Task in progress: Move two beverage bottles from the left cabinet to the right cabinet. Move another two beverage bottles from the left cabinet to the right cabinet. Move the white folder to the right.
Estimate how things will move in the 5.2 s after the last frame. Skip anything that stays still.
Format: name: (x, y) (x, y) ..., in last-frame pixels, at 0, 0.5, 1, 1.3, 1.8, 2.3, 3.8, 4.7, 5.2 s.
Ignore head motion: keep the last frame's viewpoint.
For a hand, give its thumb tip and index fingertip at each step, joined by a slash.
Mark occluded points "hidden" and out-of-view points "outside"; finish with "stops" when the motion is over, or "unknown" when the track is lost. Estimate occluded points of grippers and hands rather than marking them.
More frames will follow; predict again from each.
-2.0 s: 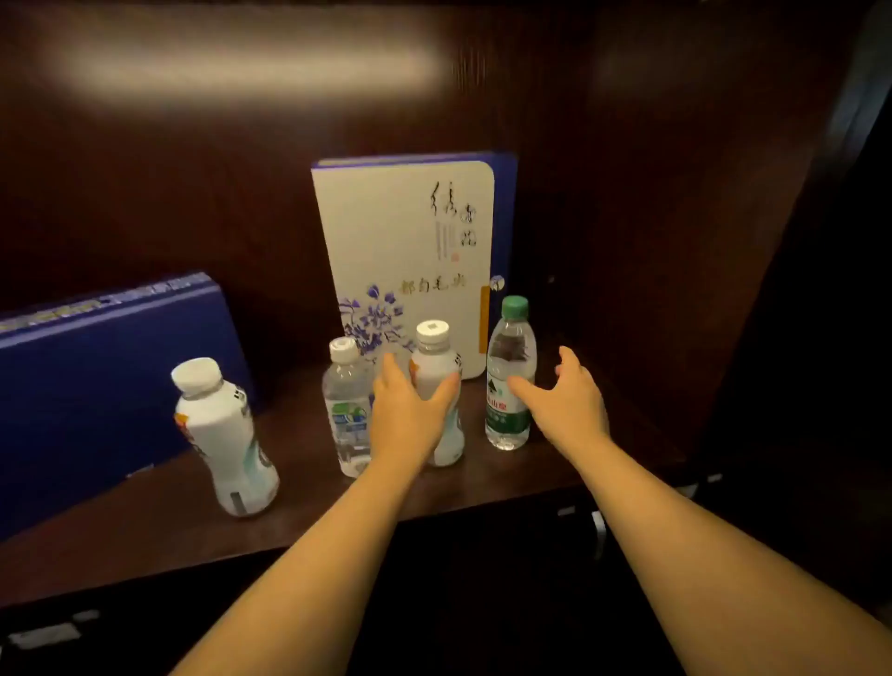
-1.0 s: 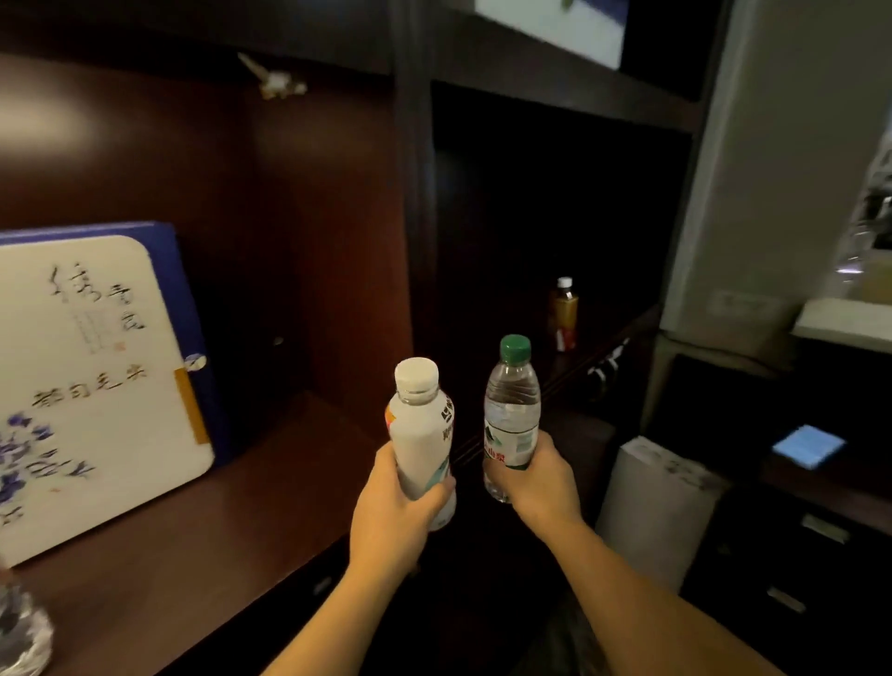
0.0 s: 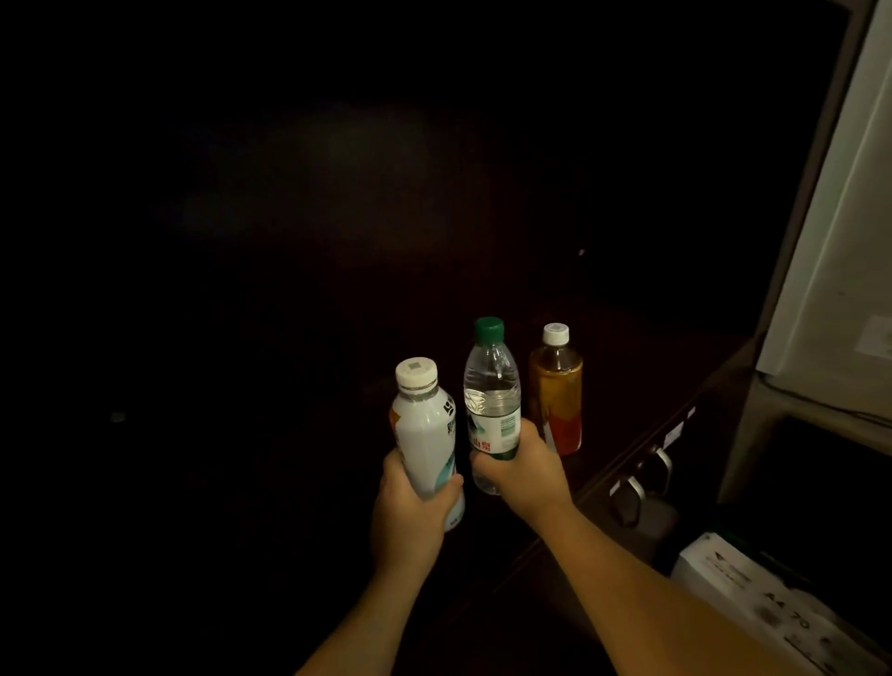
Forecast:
white drink bottle: hidden hidden hidden hidden hidden hidden (225, 548) (111, 668) (111, 668)
left hand: (462, 480)/(415, 448) (434, 515)/(365, 468) unknown
right hand: (473, 459)/(498, 432) (474, 482)/(511, 442) outside unknown

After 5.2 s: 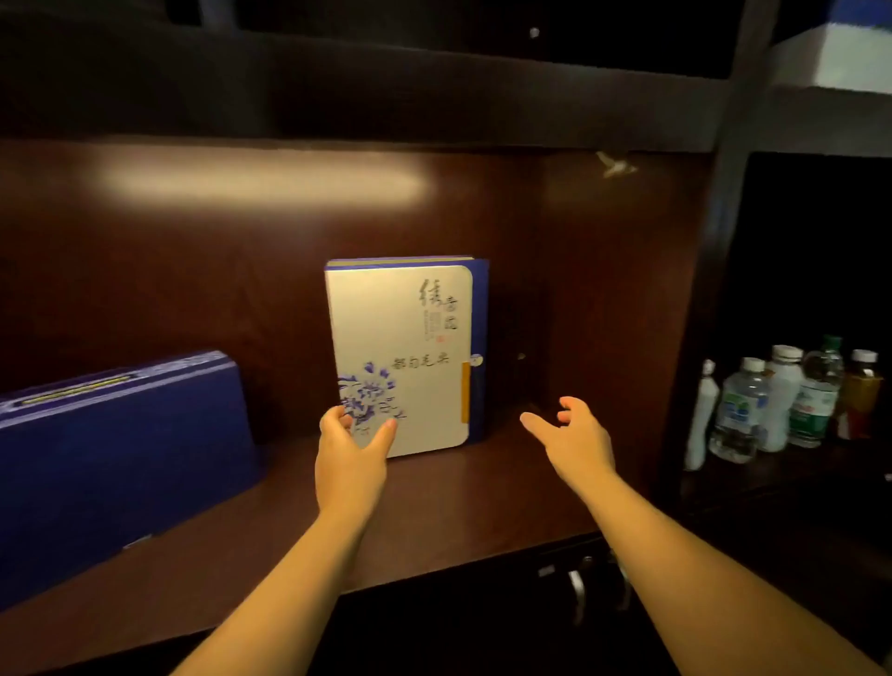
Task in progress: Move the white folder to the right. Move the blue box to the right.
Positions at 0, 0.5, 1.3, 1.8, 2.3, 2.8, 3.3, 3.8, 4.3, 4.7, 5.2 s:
white folder box with blue flowers: (407, 355) (407, 355) (420, 356) (452, 384) (456, 389) (465, 400) stops
blue gift box: (111, 467) (111, 467) (111, 467) (111, 467) (111, 467) (111, 467) (111, 467) (110, 468) (91, 498) (122, 492) (125, 499)
left hand: (391, 417)/(341, 403) (356, 417)/(309, 403) (390, 439)/(364, 415) (416, 480)/(382, 448) (419, 488)/(383, 459) (137, 550)/(42, 532) outside outside outside (60, 574)/(68, 576) (6, 447)/outside
right hand: (525, 410)/(561, 396) (459, 410)/(492, 389) (468, 425)/(474, 401) (507, 464)/(516, 436) (511, 474)/(522, 442) (419, 557)/(444, 520) (196, 458)/(257, 423) (176, 441)/(226, 412) (127, 460)/(204, 423) (175, 463)/(170, 473) (210, 466)/(228, 461)

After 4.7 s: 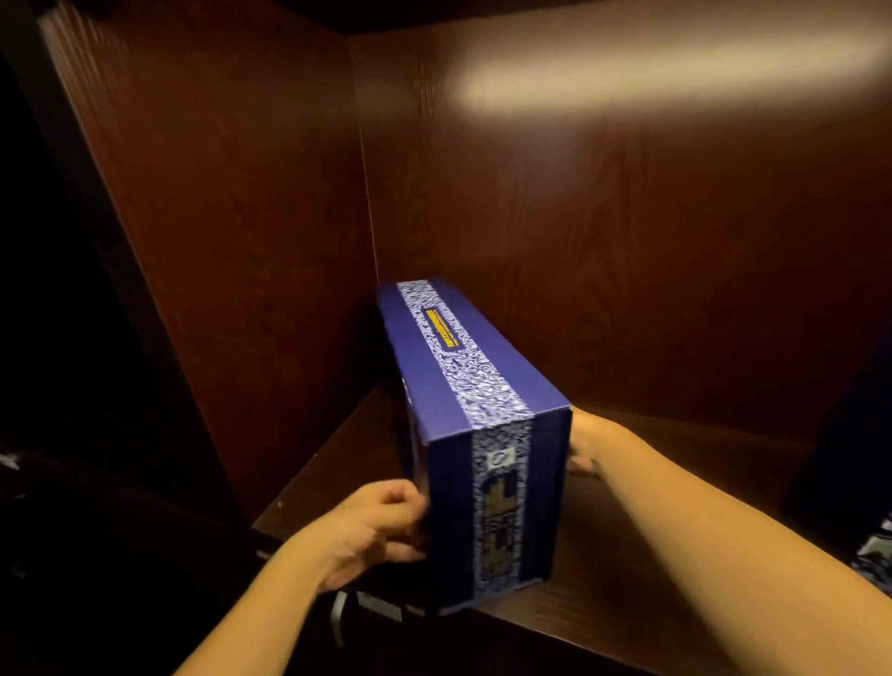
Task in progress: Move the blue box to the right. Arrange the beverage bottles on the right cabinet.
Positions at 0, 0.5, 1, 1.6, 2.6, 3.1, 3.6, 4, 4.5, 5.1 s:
blue gift box: (471, 432) (475, 442) (470, 439) (482, 447) (502, 480) (502, 480) hidden hidden hidden hidden
left hand: (439, 518)/(435, 512) (388, 354)/(368, 353) (369, 369)/(363, 367) (374, 422)/(343, 414) (672, 523)/(615, 496) outside unknown
right hand: (513, 413)/(514, 427) (609, 463)/(590, 443) (628, 470)/(635, 462) (654, 446)/(633, 464) outside unknown

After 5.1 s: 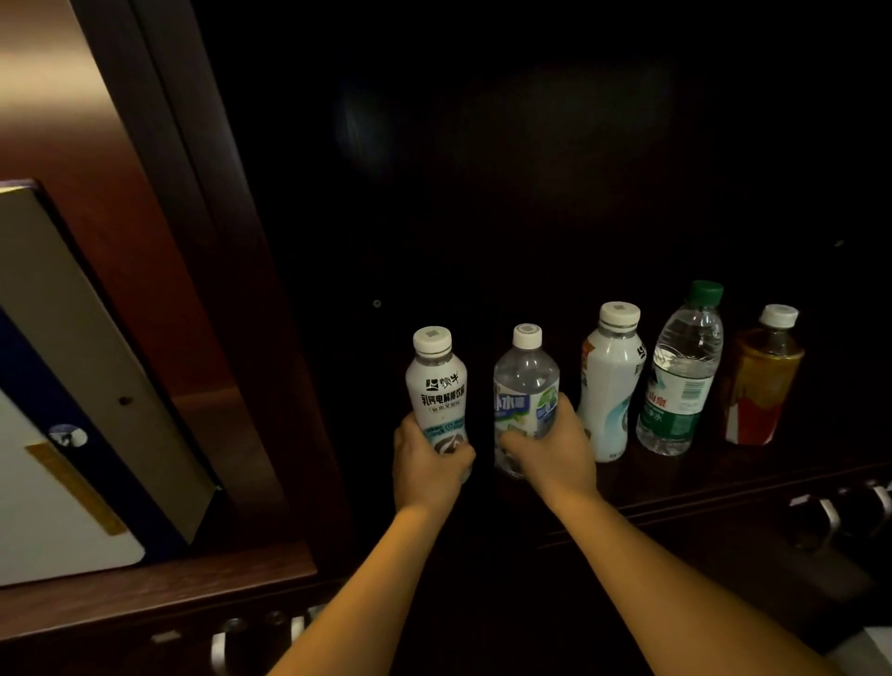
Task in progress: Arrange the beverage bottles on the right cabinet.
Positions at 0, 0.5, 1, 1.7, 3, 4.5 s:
left hand: (469, 446)/(428, 414) (469, 447)/(428, 414) (471, 453)/(428, 413) (666, 439)/(597, 410) (631, 427)/(577, 403) (637, 442)/(585, 433)
right hand: (500, 437)/(531, 405) (490, 435)/(549, 390) (492, 439)/(529, 409) (680, 412)/(730, 397) (647, 416)/(678, 397) (729, 406)/(778, 374)

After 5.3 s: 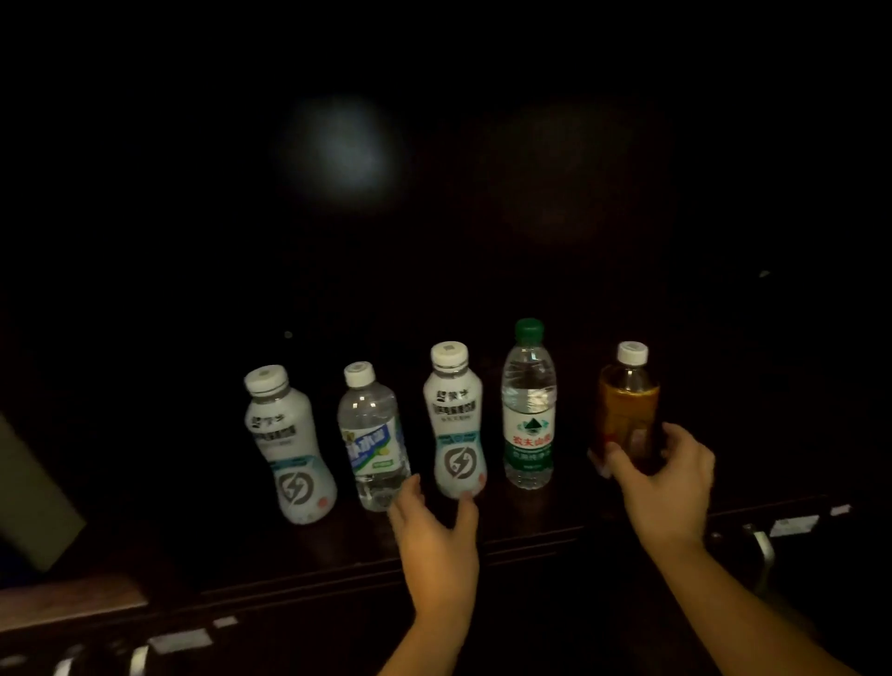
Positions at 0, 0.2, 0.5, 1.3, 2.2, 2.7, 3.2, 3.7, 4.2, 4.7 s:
white drink bottle: (454, 420) (454, 420) (456, 419) (426, 422) stops
green-capped water bottle: (528, 406) (528, 406) (528, 406) (528, 406) (492, 408) (482, 413) stops
white drink bottle: (290, 445) (290, 445) (290, 441) (318, 436) (314, 439) (316, 439) (312, 438) (312, 439) (297, 445) (116, 514)
amber tea bottle: (626, 410) (626, 410) (626, 410) (626, 410) (626, 410) (626, 410) (616, 409) (533, 420) (515, 428) (263, 551)
left hand: (469, 492)/(417, 473) (350, 509)/(299, 498) (327, 486)/(271, 458) (355, 491)/(323, 465) (354, 497)/(320, 469) (354, 494)/(319, 469) (353, 496)/(318, 471) (353, 496)/(318, 470) (329, 492)/(276, 464) outside
right hand: (606, 450)/(657, 427) (509, 488)/(543, 453) (430, 470)/(465, 438) (399, 488)/(428, 441) (465, 472)/(500, 441) (537, 452)/(578, 439) (581, 456)/(616, 438) (502, 472)/(547, 438) (500, 459)/(549, 446) (54, 473)/(170, 428)

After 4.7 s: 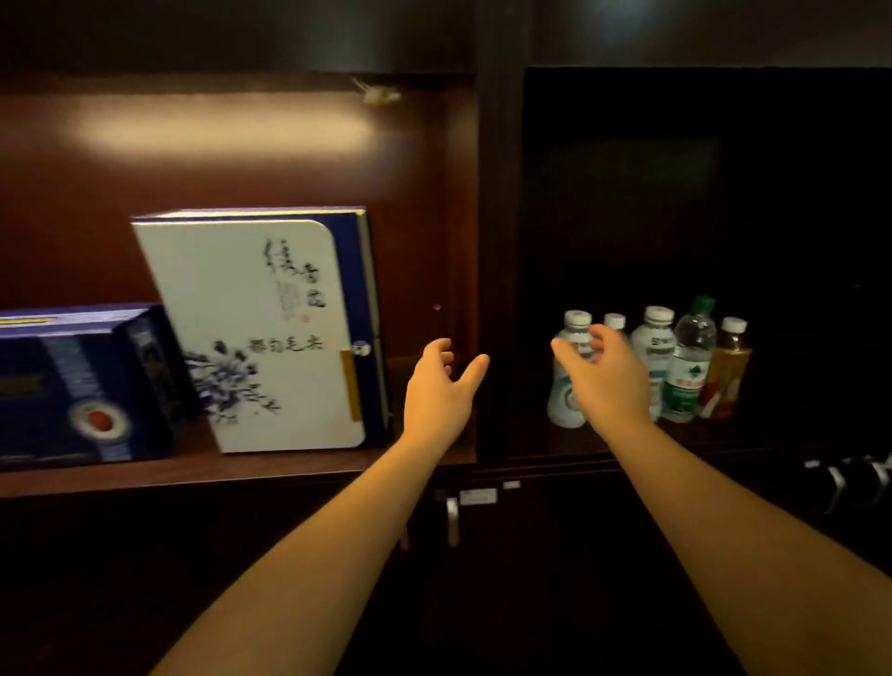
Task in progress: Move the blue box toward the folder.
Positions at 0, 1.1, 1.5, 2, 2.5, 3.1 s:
blue gift box: (77, 386) (77, 386) (52, 394) (91, 390) (107, 392) (121, 394)
left hand: (483, 355)/(446, 336) outside outside outside (3, 408)/outside (1, 399)/outside
right hand: (559, 338)/(585, 328) (83, 389)/(142, 373) (122, 386)/(153, 386) (168, 388)/(176, 405) (187, 387)/(200, 398) (204, 370)/(213, 384)

